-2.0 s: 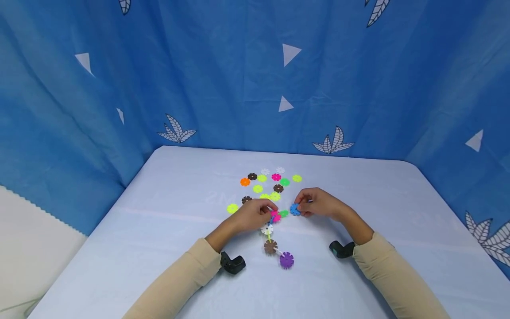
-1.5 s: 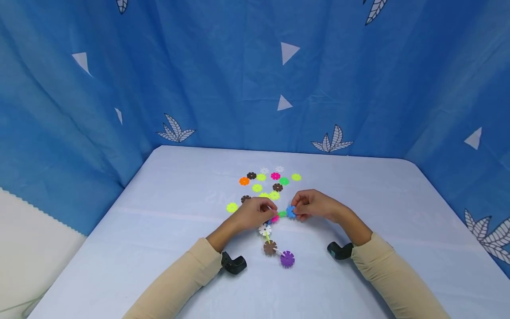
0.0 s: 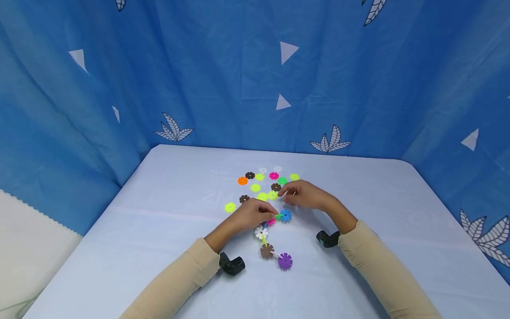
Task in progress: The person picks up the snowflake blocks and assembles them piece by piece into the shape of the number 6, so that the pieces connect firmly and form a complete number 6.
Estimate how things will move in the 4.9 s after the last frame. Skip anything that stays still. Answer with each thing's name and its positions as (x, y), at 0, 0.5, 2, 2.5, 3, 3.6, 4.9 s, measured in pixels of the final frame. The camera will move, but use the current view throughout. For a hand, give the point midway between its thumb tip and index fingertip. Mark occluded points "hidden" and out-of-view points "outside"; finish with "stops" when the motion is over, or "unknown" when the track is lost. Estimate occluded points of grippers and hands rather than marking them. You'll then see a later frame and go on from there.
multicolored snowflake block chain: (261, 232) (261, 233) (262, 231) (264, 233) (268, 237) (268, 239) (268, 241)
neon yellow snowflake block: (273, 195) (273, 195) (297, 215) (291, 211) (290, 210) (287, 211) (285, 212)
right hand: (281, 201) (273, 197) (300, 216) (293, 213) (292, 213) (289, 214) (288, 218)

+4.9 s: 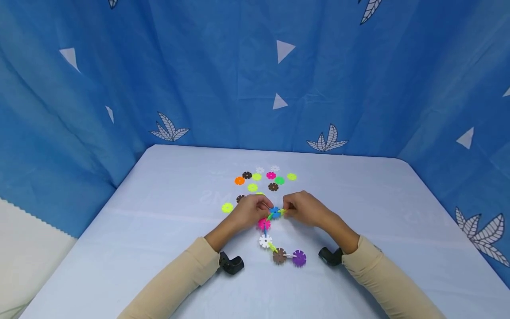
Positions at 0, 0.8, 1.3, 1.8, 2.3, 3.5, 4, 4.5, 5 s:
neon yellow snowflake block: (292, 176) (292, 176) (294, 181) (299, 204) (295, 213) (289, 213) stops
green snowflake block: (280, 181) (280, 181) (280, 181) (280, 181) (280, 181) (280, 181) (280, 181) (279, 180) (289, 191)
right hand: (285, 217) (291, 178) (294, 183) (300, 204) (297, 212) (293, 214) (289, 200) (279, 181) (290, 195)

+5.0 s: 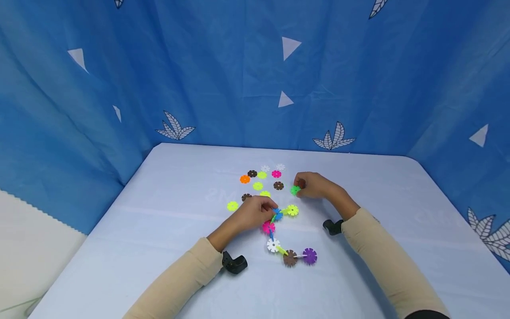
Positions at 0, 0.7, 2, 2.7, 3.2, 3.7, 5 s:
multicolored snowflake block chain: (273, 245) (273, 244) (283, 252) (286, 257) stops
blue snowflake block: (277, 214) (277, 215) (279, 220) (271, 226) (262, 231) stops
neon yellow snowflake block: (284, 212) (285, 211) (285, 215) (275, 220) (266, 224) stops
neon yellow snowflake block: (292, 210) (293, 210) (292, 212) (282, 214) (271, 217) stops
green snowflake block: (295, 190) (304, 214) (298, 212) (289, 214) (279, 214) stops
brown snowflake block: (278, 185) (278, 185) (278, 185) (278, 185) (278, 185) (278, 185) (303, 224)
right hand: (296, 193) (308, 215) (303, 219) (294, 219) (282, 217) (278, 187) (304, 224)

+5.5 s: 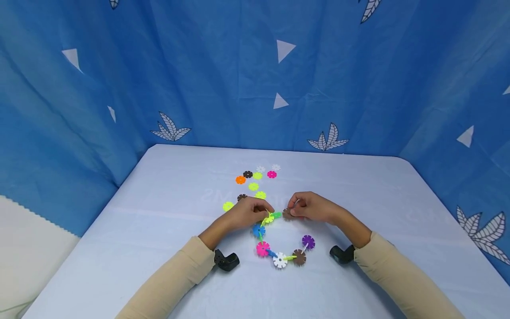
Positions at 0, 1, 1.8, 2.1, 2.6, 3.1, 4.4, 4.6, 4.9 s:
multicolored snowflake block chain: (280, 260) (282, 264) (284, 263) (286, 263) (286, 261) (289, 260) stops
blue snowflake block: (259, 230) (259, 235) (260, 235) (259, 236) (256, 240) (258, 241) stops
neon yellow snowflake block: (264, 223) (263, 227) (262, 227) (261, 228) (257, 232) stops
neon yellow snowflake block: (269, 217) (268, 221) (267, 221) (265, 222) (260, 225) stops
green snowflake block: (277, 214) (276, 217) (274, 215) (271, 216) (265, 216) stops
brown snowflake block: (288, 214) (283, 215) (280, 214) (277, 213) stops
white snowflake block: (276, 167) (276, 167) (276, 167) (276, 167) (276, 166) (282, 176) (285, 212) stops
left hand: (270, 215) (272, 219) (271, 219) (268, 220) (262, 222) (263, 223) (267, 219) stops
right hand: (291, 214) (286, 216) (283, 213) (282, 195) (276, 169) (283, 178) (285, 216) stops

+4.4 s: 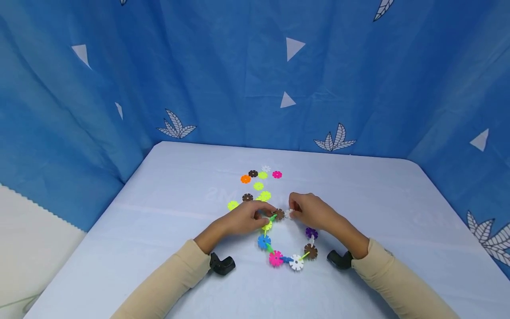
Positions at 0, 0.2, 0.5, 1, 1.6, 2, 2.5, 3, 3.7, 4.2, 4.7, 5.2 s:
blue snowflake block: (265, 242) (265, 241) (265, 243) (266, 243) (268, 248) (267, 254) stops
neon yellow snowflake block: (265, 233) (265, 233) (265, 234) (267, 235) (267, 239) (264, 245) stops
neon yellow snowflake block: (267, 226) (267, 225) (267, 226) (268, 227) (268, 230) (261, 236) stops
green snowflake block: (273, 218) (273, 217) (273, 218) (274, 219) (273, 222) (264, 226) hidden hidden hidden (264, 224) stops
brown snowflake block: (279, 214) (279, 214) (279, 215) (280, 215) (279, 217) (269, 221) stops
white snowflake block: (291, 213) (290, 213) (290, 214) (289, 214) (285, 215) (275, 216) stops
neon yellow snowflake block: (261, 198) (261, 198) (261, 198) (261, 198) (261, 198) (261, 198) (261, 198) (266, 204) (286, 210) (289, 211) (285, 214) (283, 215)
right hand: (291, 217) (291, 218) (291, 219) (289, 220) (287, 220) (276, 221) (267, 202) (266, 207) (285, 210) (290, 211) (287, 214) (285, 215)

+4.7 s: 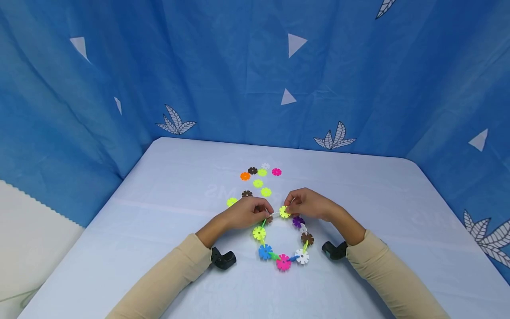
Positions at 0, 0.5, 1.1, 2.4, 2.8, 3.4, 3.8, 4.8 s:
blue snowflake block: (265, 252) (266, 252) (266, 251) (273, 259) stops
neon yellow snowflake block: (262, 242) (263, 242) (262, 242) (267, 250) stops
neon yellow snowflake block: (259, 233) (260, 233) (259, 232) (262, 241) stops
neon yellow snowflake block: (266, 191) (266, 191) (266, 191) (284, 198) (292, 207) (288, 212) stops
right hand: (286, 212) (284, 213) (284, 214) (282, 201) (292, 208) (288, 217) stops

